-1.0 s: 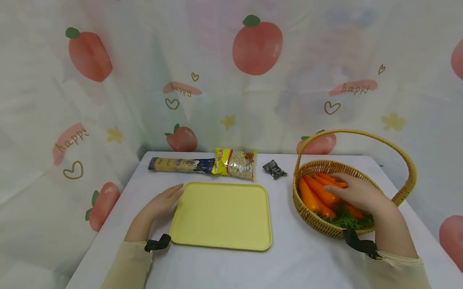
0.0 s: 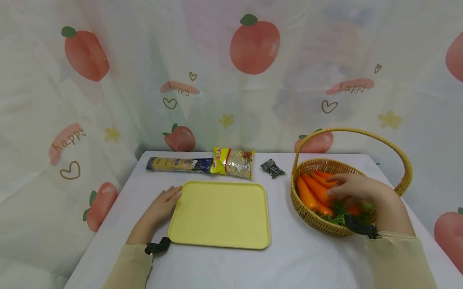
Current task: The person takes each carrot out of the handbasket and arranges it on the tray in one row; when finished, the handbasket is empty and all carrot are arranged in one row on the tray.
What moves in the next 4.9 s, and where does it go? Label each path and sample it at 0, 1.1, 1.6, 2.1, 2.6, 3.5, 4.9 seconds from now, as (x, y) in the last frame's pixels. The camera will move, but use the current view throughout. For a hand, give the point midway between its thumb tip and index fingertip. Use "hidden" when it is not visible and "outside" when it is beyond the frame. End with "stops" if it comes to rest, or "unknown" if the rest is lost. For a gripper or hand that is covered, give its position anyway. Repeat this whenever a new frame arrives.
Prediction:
orange carrot with green leaves: (318, 190) (317, 187) (319, 186) (322, 179) (318, 173) (302, 177) (217, 195)
right hand: (333, 188) (325, 187) (328, 185) (331, 176) (327, 170) (311, 172) (226, 187)

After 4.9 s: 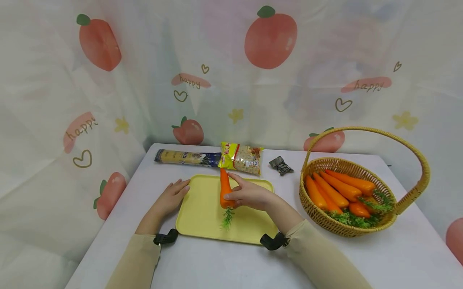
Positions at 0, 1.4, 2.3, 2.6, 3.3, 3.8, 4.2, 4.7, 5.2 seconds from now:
orange carrot with green leaves: (226, 190) (195, 196) (190, 197) stops
right hand: (234, 183) (204, 191) (205, 190) (217, 183) (300, 176) (328, 180) (327, 183) (328, 186) (343, 173)

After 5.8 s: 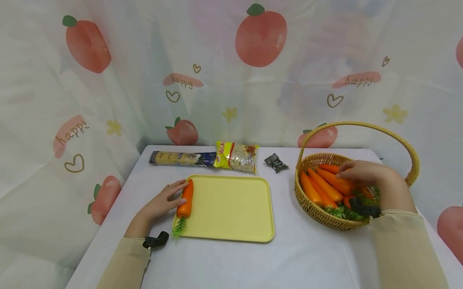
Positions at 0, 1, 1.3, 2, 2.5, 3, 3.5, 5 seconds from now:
orange carrot with green leaves: (334, 181) (332, 180) (332, 177) (330, 167) (325, 171) (306, 181) (270, 180) (208, 196)
right hand: (343, 176) (338, 176) (339, 175) (336, 163) (332, 167) (314, 177) (278, 176) (215, 190)

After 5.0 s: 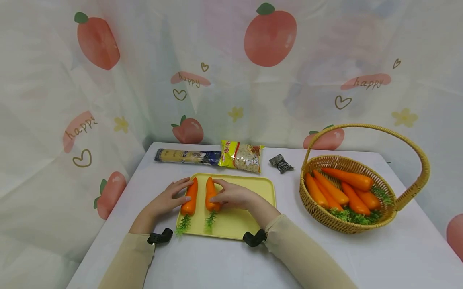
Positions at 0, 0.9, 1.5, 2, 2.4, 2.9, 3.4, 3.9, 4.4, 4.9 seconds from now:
orange carrot with green leaves: (212, 195) (201, 196) stops
right hand: (219, 189) (208, 190) (208, 190) (213, 187) (212, 194) (212, 193) (229, 187) (279, 177) (335, 164) (345, 166)

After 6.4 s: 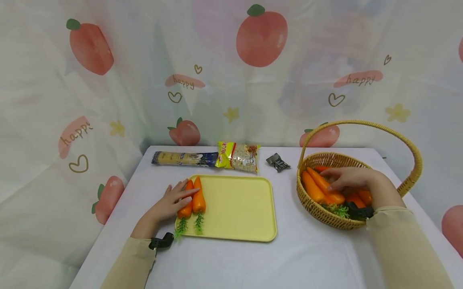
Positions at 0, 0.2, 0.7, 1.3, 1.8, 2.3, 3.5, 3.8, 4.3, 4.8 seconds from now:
orange carrot with green leaves: (326, 186) (325, 186) (325, 185) (325, 183) (329, 178) (332, 170) (325, 171) (322, 175) (304, 184) (275, 183)
right hand: (329, 182) (329, 182) (332, 181) (333, 179) (337, 175) (339, 167) (334, 166) (331, 169) (312, 178) (282, 178)

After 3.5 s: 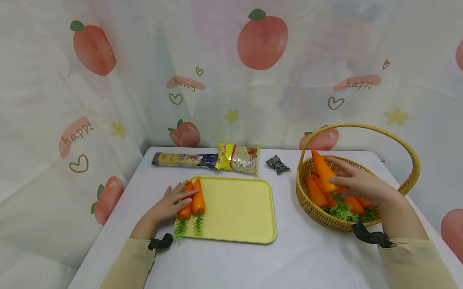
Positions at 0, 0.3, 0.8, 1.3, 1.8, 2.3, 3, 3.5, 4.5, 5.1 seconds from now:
orange carrot with green leaves: (325, 173) (322, 177) (304, 186) (275, 184) (252, 183) (231, 191) (217, 195) (212, 195) stops
right hand: (334, 168) (330, 171) (312, 180) (282, 180) (259, 178) (239, 186) (223, 189) (219, 190) stops

